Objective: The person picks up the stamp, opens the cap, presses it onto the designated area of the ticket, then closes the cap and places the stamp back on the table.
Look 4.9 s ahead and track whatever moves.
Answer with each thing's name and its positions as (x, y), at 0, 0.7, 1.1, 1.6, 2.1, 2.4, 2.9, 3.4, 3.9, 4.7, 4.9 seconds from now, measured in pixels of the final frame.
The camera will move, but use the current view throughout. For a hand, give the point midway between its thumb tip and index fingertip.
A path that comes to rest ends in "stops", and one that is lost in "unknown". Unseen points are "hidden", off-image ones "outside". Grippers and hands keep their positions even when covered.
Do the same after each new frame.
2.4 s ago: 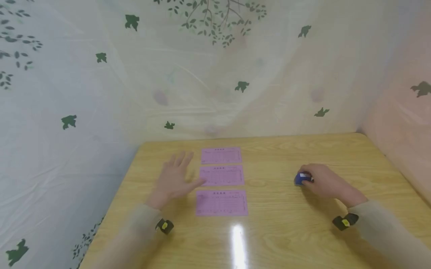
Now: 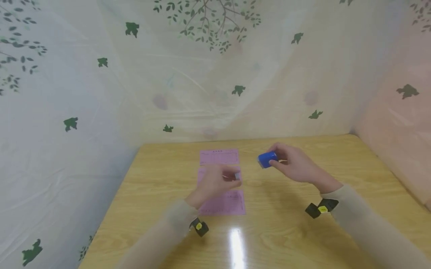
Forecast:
gray stamp cap: (238, 176) (268, 200) (268, 211) (267, 211) (267, 210) stops
left hand: (242, 178) (271, 201) (271, 212) (270, 214) (271, 212) (269, 210) (261, 195) (219, 161) (210, 156) (206, 154) (205, 154)

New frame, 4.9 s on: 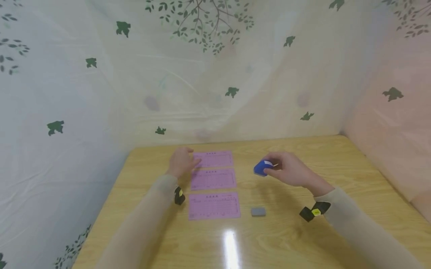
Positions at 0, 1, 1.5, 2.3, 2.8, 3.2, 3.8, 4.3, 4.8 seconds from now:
blue stamp: (263, 167) (263, 169) (260, 169) (246, 157) (232, 156) (229, 156) (226, 159) stops
left hand: (198, 156) (203, 159) (203, 165) (203, 162) stops
right hand: (262, 169) (261, 170) (259, 170) (244, 158) (230, 157) (227, 156) (224, 158) stops

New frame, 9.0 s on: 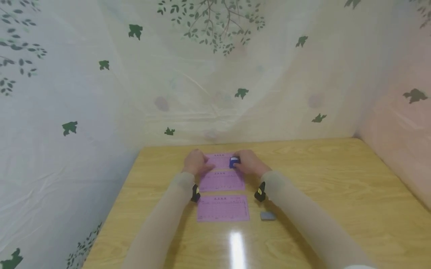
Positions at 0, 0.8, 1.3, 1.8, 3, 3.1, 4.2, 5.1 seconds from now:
left hand: (211, 167) (211, 167) (212, 163) (212, 162) (211, 161) (210, 161) (214, 181) (214, 184)

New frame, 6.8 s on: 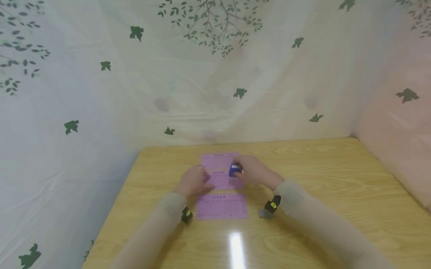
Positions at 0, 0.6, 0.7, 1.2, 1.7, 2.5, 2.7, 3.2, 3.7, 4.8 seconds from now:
blue stamp: (235, 170) (237, 176) (237, 176) (235, 177) (236, 178) stops
right hand: (233, 172) (234, 179) (234, 179) (233, 179) (233, 180) stops

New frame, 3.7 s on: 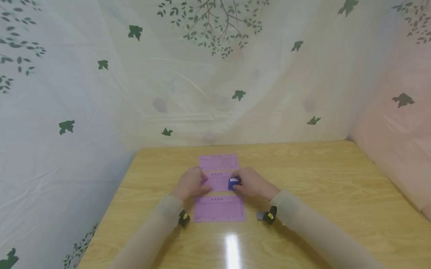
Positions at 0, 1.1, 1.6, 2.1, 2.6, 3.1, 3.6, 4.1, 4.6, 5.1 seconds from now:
blue stamp: (234, 184) (234, 183) (234, 183) (234, 182) (234, 183) (237, 176) stops
left hand: (210, 184) (210, 183) (210, 183) (210, 183) (210, 183) (211, 183) (211, 182) (211, 182) (210, 183) (209, 193)

